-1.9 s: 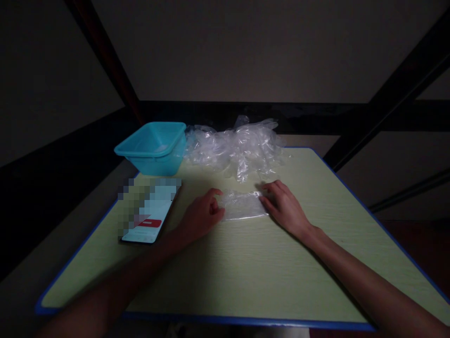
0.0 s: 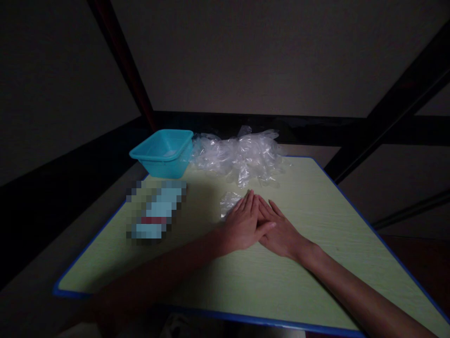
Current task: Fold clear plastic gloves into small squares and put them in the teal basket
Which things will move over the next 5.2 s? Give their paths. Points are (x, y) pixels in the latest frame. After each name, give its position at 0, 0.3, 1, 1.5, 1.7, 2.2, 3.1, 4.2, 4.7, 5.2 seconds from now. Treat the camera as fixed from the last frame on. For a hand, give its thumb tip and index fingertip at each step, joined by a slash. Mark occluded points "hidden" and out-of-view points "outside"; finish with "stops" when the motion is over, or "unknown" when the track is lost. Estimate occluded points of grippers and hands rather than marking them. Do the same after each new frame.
clear plastic glove: (236, 204) (249, 209) (243, 209) (244, 209) (247, 209) (249, 209) (252, 207) (245, 222) (246, 217) (249, 214)
left hand: (275, 224)/(259, 197) (262, 223)/(248, 197) (246, 222)/(236, 197) (246, 223)/(236, 198) (246, 224)/(236, 198) (246, 224)/(242, 195) (248, 225)/(254, 211) (248, 209)/(253, 210) (249, 209)/(250, 210) (241, 207)/(243, 209)
right hand: (254, 228)/(247, 203) (246, 228)/(247, 202) (243, 230)/(246, 201) (245, 230)/(252, 200) (251, 231)/(256, 197) (264, 222)/(259, 214) (266, 214)/(260, 212) (252, 212)/(245, 214) (256, 209)/(256, 213) (260, 206)/(260, 212)

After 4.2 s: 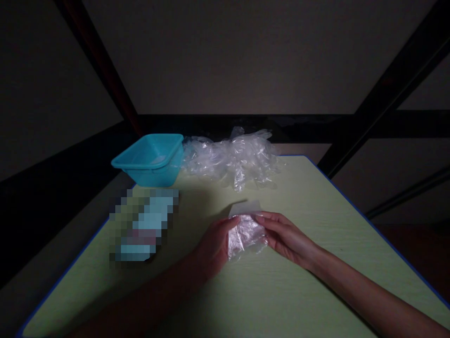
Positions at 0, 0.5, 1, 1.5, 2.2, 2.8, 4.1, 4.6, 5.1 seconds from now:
clear plastic glove: (245, 231) (246, 226) (249, 221) (250, 222) (251, 222) (251, 221) (257, 217) (257, 219) (259, 226)
left hand: (247, 217)/(252, 216) (248, 217)/(249, 217) (240, 215)/(241, 217) (241, 214)/(240, 215) (241, 215)/(239, 212) (238, 217)/(239, 214) (241, 218)/(241, 220) (242, 221)/(238, 223) (243, 225)/(236, 218)
right hand: (252, 220)/(245, 221) (256, 216)/(256, 220) (260, 212)/(260, 218) (260, 214)/(258, 216) (257, 217)/(255, 212) (260, 218)/(258, 211) (278, 213)/(267, 214) (273, 208)/(270, 193) (272, 206)/(261, 207)

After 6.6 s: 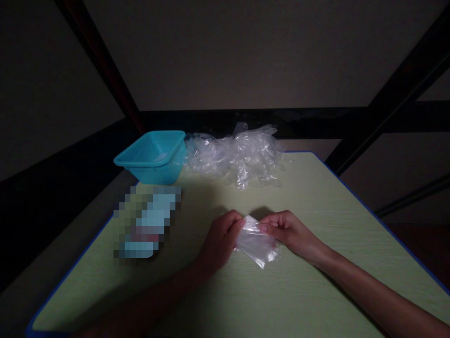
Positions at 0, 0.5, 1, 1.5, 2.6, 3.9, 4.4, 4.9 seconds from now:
clear plastic glove: (255, 240) (254, 237) (253, 237) (249, 226) (247, 220) (248, 223) (253, 219) (257, 218)
left hand: (245, 220)/(241, 235) (246, 222)/(240, 231) (249, 217)/(251, 226) (244, 210)/(245, 217) (238, 205)/(243, 206) (242, 206)/(253, 206) (249, 216)/(254, 213) (257, 234)/(258, 218)
right hand: (256, 227)/(259, 239) (260, 224)/(263, 238) (258, 225)/(264, 236) (264, 213)/(264, 212) (261, 214)/(264, 222) (258, 231)/(250, 215) (261, 226)/(255, 201) (261, 225)/(257, 199)

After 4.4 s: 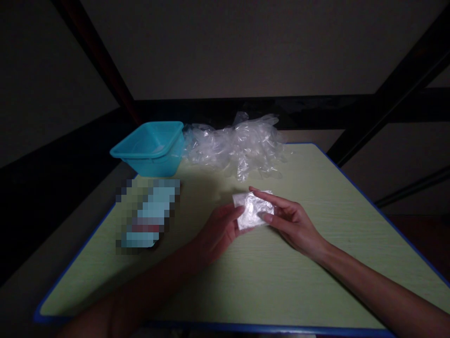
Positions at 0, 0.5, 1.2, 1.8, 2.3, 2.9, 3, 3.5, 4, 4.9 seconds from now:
clear plastic glove: (253, 209) (257, 208) (257, 208) (267, 196) (264, 199) (256, 193) (257, 192) (254, 183) (217, 100) (193, 191)
teal plastic basket: (150, 148) (150, 148) (150, 148) (150, 148) (150, 148) (147, 145) (148, 145) (154, 134) (193, 163) (229, 207)
left hand: (250, 206)/(254, 204) (257, 223)/(259, 208) (254, 220)/(252, 202) (225, 185)/(217, 180) (159, 157)/(156, 154) (147, 159)/(143, 166) (146, 157)/(142, 162) (144, 149)/(136, 157) (163, 188)/(170, 189) (181, 218)/(187, 213)
right hand: (261, 216)/(255, 192) (262, 215)/(257, 189) (262, 217)/(257, 189) (273, 204)/(271, 176) (270, 205)/(267, 179) (267, 200)/(265, 180) (268, 199)/(265, 181) (268, 191)/(267, 174) (263, 128)/(253, 104) (241, 190)/(231, 199)

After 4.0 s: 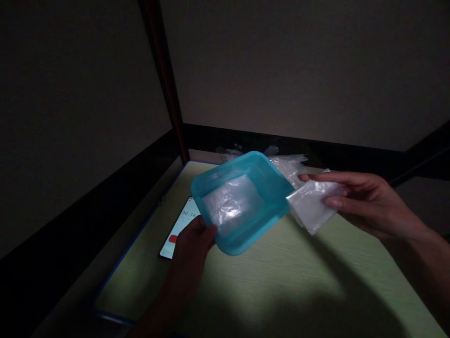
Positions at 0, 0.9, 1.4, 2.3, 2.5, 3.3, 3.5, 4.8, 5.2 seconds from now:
clear plastic glove: (316, 203) (245, 230) (238, 231) (243, 231) (243, 231) (243, 231) (243, 231) hidden hidden
teal plastic basket: (243, 201) (270, 247) (268, 245) (267, 241) (268, 241) (267, 241) (267, 241) (193, 162) (190, 164)
left hand: (222, 224)/(221, 220) (231, 250)/(230, 243) (230, 249)/(230, 242) (229, 245)/(229, 239) (231, 245)/(231, 241) (231, 246)/(230, 241) (233, 247)/(230, 242) (179, 170)/(169, 174) (184, 171)/(176, 176)
right hand: (322, 199)/(316, 178) (278, 230)/(269, 238) (269, 253)/(270, 260) (275, 225)/(265, 232) (277, 245)/(272, 254) (277, 248)/(273, 258) (278, 247)/(271, 259) (308, 206)/(292, 208) (302, 217)/(288, 219)

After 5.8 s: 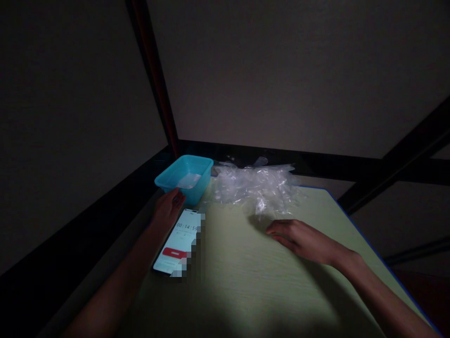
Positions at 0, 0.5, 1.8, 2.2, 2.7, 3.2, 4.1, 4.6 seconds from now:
clear plastic glove: hidden hidden (264, 240) (261, 243) (259, 252) (264, 266) (262, 257) (268, 273)
left hand: (180, 191)/(175, 192) (227, 200)/(215, 190) (254, 266)/(268, 264) (250, 263)/(259, 273) (240, 257)/(248, 268) (244, 264)/(255, 263) outside/(272, 304) outside/(284, 311)
right hand: (272, 237)/(264, 241) (271, 253)/(264, 257) (276, 233)/(270, 227) (296, 217)/(288, 216) (288, 255)/(287, 250) (298, 301)/(285, 298) (264, 296)/(246, 273) (265, 287)/(252, 258)

